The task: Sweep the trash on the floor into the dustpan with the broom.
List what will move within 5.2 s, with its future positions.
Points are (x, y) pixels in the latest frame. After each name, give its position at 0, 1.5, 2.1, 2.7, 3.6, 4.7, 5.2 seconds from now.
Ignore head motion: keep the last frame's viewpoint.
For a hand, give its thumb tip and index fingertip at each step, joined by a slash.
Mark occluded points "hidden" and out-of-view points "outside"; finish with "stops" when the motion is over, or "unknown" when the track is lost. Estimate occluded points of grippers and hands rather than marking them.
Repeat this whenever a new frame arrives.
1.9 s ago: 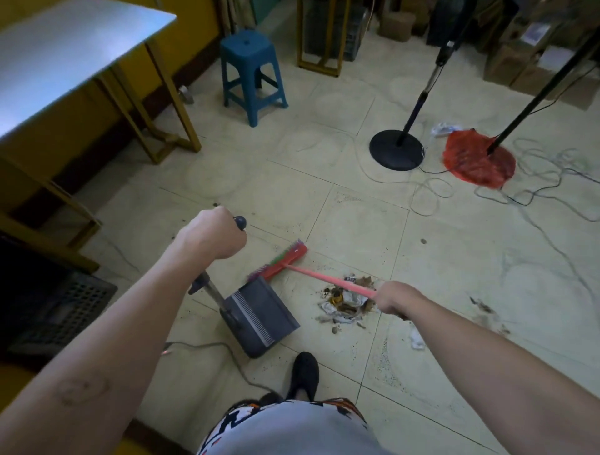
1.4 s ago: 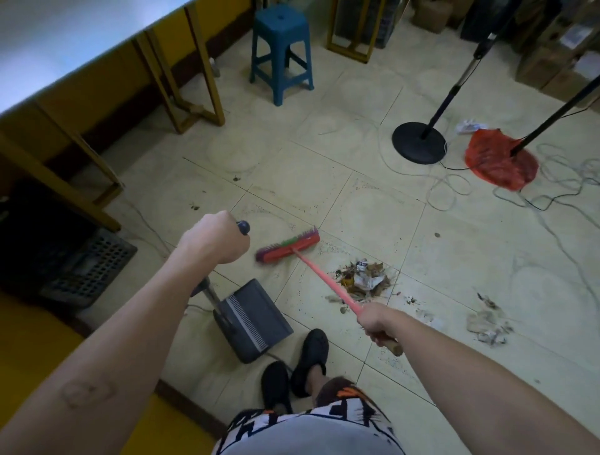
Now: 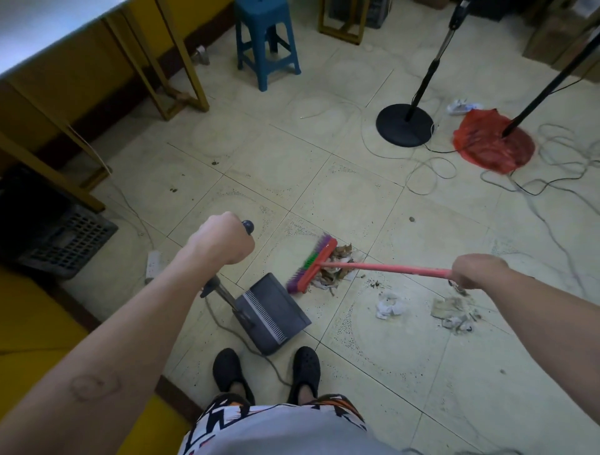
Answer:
red broom with pink handle: (361, 265) (405, 272) (359, 199) (303, 148) (408, 175) (551, 288) (516, 298)
gray long-handled dustpan: (269, 313) (314, 285) (292, 225) (263, 152) (345, 168) (432, 222) (416, 219)
pile of paper scraps and brown debris: (332, 267) (367, 282) stops
beige and gray paper scraps: (454, 313) (454, 313) (454, 313) (454, 313) (454, 313) (454, 313) (490, 277)
left hand: (235, 236)/(230, 244) (307, 199)/(300, 207) (274, 146)/(266, 155) (259, 107)/(252, 113) (348, 123)/(346, 122) (453, 169)/(448, 168) (444, 167)/(435, 166)
right hand: (464, 280)/(465, 284) (522, 308)/(525, 316) (446, 234)/(444, 238) (359, 164)/(355, 166) (489, 203)/(484, 207) outside (525, 367)/(519, 373)

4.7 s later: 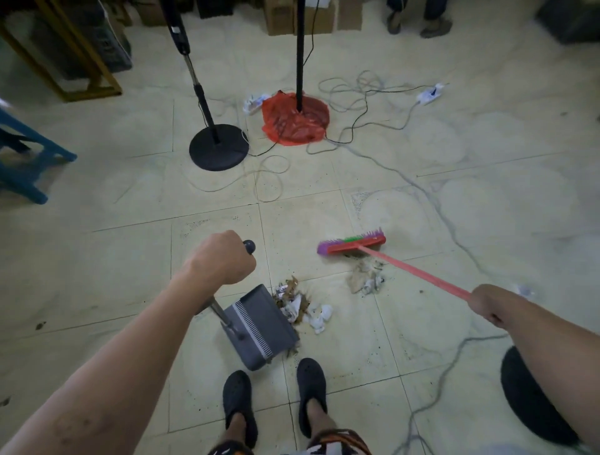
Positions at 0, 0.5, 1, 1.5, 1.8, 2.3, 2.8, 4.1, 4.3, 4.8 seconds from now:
red broom with pink handle: (394, 262) (378, 298) (315, 338) (292, 354) (332, 325) (472, 291) (558, 307) (497, 340) (446, 342) (387, 361)
gray long-handled dustpan: (257, 326) (239, 340) (178, 356) (165, 377) (225, 365) (405, 312) (480, 309) (442, 324) (396, 352) (261, 423)
pile of paper scraps and brown debris: (292, 302) (292, 302) (292, 302) (247, 354) (309, 324) stops
crumpled white tissue: (320, 316) (320, 316) (320, 316) (248, 362) hidden hidden hidden hidden hidden hidden
beige and gray paper scraps: (366, 276) (350, 292) (316, 327) (270, 373) (333, 334) stops
left hand: (241, 253)/(232, 262) (228, 263)/(217, 272) (188, 284)/(168, 298) (182, 290)/(158, 312) (220, 277)/(197, 297) (397, 252)/(382, 269) (457, 252)/(441, 269) (428, 273)/(419, 287) (392, 282)/(374, 296) (337, 300)/(311, 307)
right hand: (481, 308)/(479, 315) (418, 369)/(420, 364) (336, 428)/(348, 417) (339, 410)/(344, 425) (366, 390)/(382, 412) (488, 349)/(503, 369) (554, 350)/(556, 361) (496, 407)/(487, 421) (444, 410)/(441, 432) (456, 419)/(472, 429)

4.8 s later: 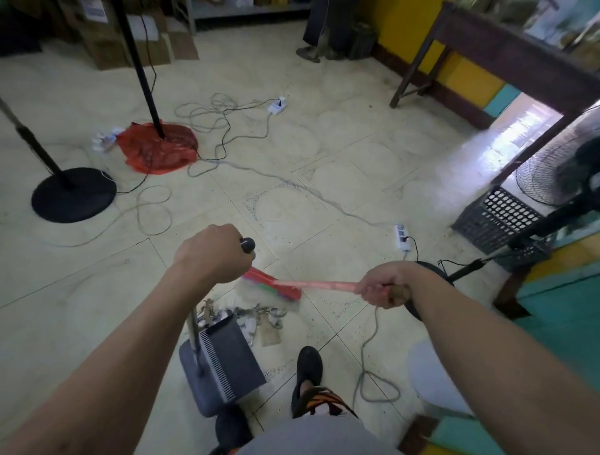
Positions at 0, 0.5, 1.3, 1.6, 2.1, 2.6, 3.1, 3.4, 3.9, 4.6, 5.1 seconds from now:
red broom with pink handle: (305, 284) (373, 237) (379, 191) (383, 170) (411, 169) (403, 177) (420, 186) (421, 207) (422, 207) (425, 216) (410, 220)
gray long-handled dustpan: (220, 364) (308, 276) (397, 205) (388, 204) (379, 188) (384, 178) (373, 194) (370, 201) (383, 203) (391, 213) (393, 218)
left hand: (248, 244)/(229, 255) (304, 218)/(292, 230) (368, 176)/(366, 185) (364, 178)/(364, 184) (361, 169)/(362, 172) (369, 155)/(369, 159) (368, 159)/(367, 162) (365, 167)/(364, 170) (370, 179)/(368, 182) (373, 190)/(375, 191) (384, 189)/(380, 192)
right hand: (359, 297)/(367, 294) (403, 275)/(407, 276) (406, 221)/(411, 233) (403, 202)/(406, 214) (415, 192)/(416, 193) (430, 192)/(421, 193) (449, 213)/(453, 222) (460, 237)/(463, 242) (455, 239)/(458, 243) (447, 252)/(447, 265) (436, 252)/(443, 255)

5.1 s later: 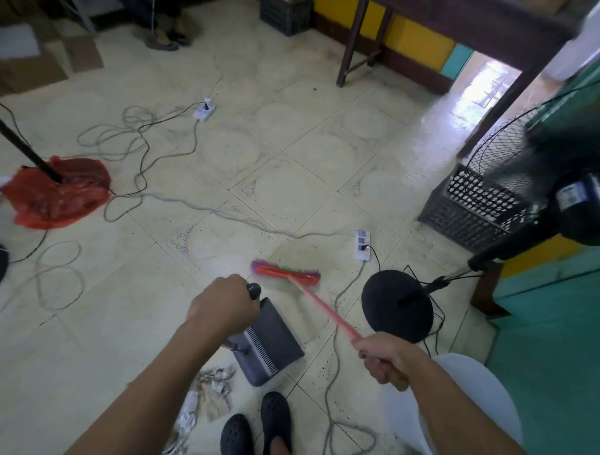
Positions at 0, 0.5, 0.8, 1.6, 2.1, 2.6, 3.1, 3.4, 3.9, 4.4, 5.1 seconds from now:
red broom with pink handle: (317, 300) (303, 266) (293, 274) (197, 371) (160, 379) (152, 290) (125, 232) (98, 221) (114, 205) (178, 215) (190, 303)
gray long-handled dustpan: (263, 343) (219, 367) (185, 382) outside outside outside (61, 338) (78, 283) (94, 252) (114, 261) (76, 415)
left hand: (252, 288)/(239, 303) (203, 310)/(185, 330) (164, 329)/(153, 350) (71, 365)/(62, 373) outside outside outside (7, 275)/(2, 290) (37, 257)/(40, 269) (64, 251)/(58, 261) outside
right hand: (355, 348)/(361, 358) (334, 296)/(337, 312) (306, 313)/(310, 301) (233, 436)/(224, 449) (226, 393)/(221, 389) (201, 304)/(193, 303) (184, 244)/(181, 246) (146, 228)/(152, 227) (157, 215)/(158, 217) (235, 235)/(241, 238) (254, 332)/(257, 344)

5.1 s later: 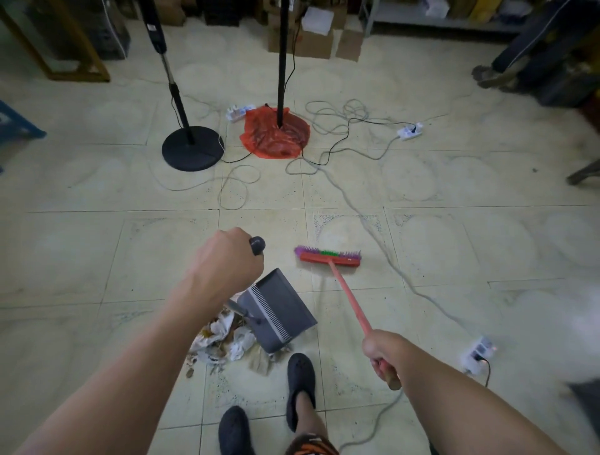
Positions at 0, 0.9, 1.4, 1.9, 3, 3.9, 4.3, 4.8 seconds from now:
red broom with pink handle: (345, 288) (247, 417) (324, 360) (430, 352) (307, 437) outside outside (153, 377)
gray long-handled dustpan: (274, 311) outside (177, 445) (280, 390) outside outside outside outside
pile of paper scraps and brown debris: (223, 340) (252, 359) (203, 360) (203, 360) (203, 360) (159, 385) (193, 444) (193, 444)
left hand: (249, 242)/(238, 262) (158, 336)/(135, 361) (189, 334)/(166, 357) (253, 326)/(241, 348) (147, 354)/(119, 377) outside outside outside
right hand: (377, 356)/(379, 370) outside (373, 404)/(375, 419) (443, 395)/(441, 397) outside (184, 425)/(175, 429) outside (183, 433)/(187, 421)

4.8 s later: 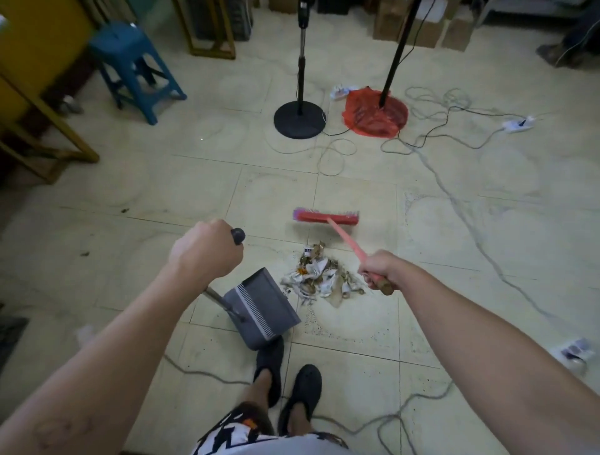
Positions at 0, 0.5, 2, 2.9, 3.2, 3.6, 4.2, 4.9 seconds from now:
red broom with pink handle: (343, 235) (308, 255) (376, 279) (358, 258) (376, 281) (329, 256) (352, 281) (401, 290)
gray long-handled dustpan: (259, 309) (242, 310) (262, 326) (283, 309) (268, 322) (247, 331) (226, 365) (280, 335)
pile of paper scraps and brown debris: (320, 276) (320, 276) (320, 276) (320, 276) (320, 276) (320, 276) (320, 276) (368, 311)
left hand: (226, 237)/(225, 252) (209, 246)/(208, 260) (250, 255)/(245, 261) (264, 248)/(259, 259) (259, 252)/(254, 256) (234, 254)/(228, 259) (220, 266)/(213, 269) (278, 267)/(272, 273)
right hand: (364, 276)/(363, 272) (347, 290)/(354, 295) (474, 306)/(500, 326) (409, 300)/(410, 299) (463, 308)/(463, 315) (404, 287)/(409, 295) (436, 277)/(445, 281) (519, 313)/(520, 316)

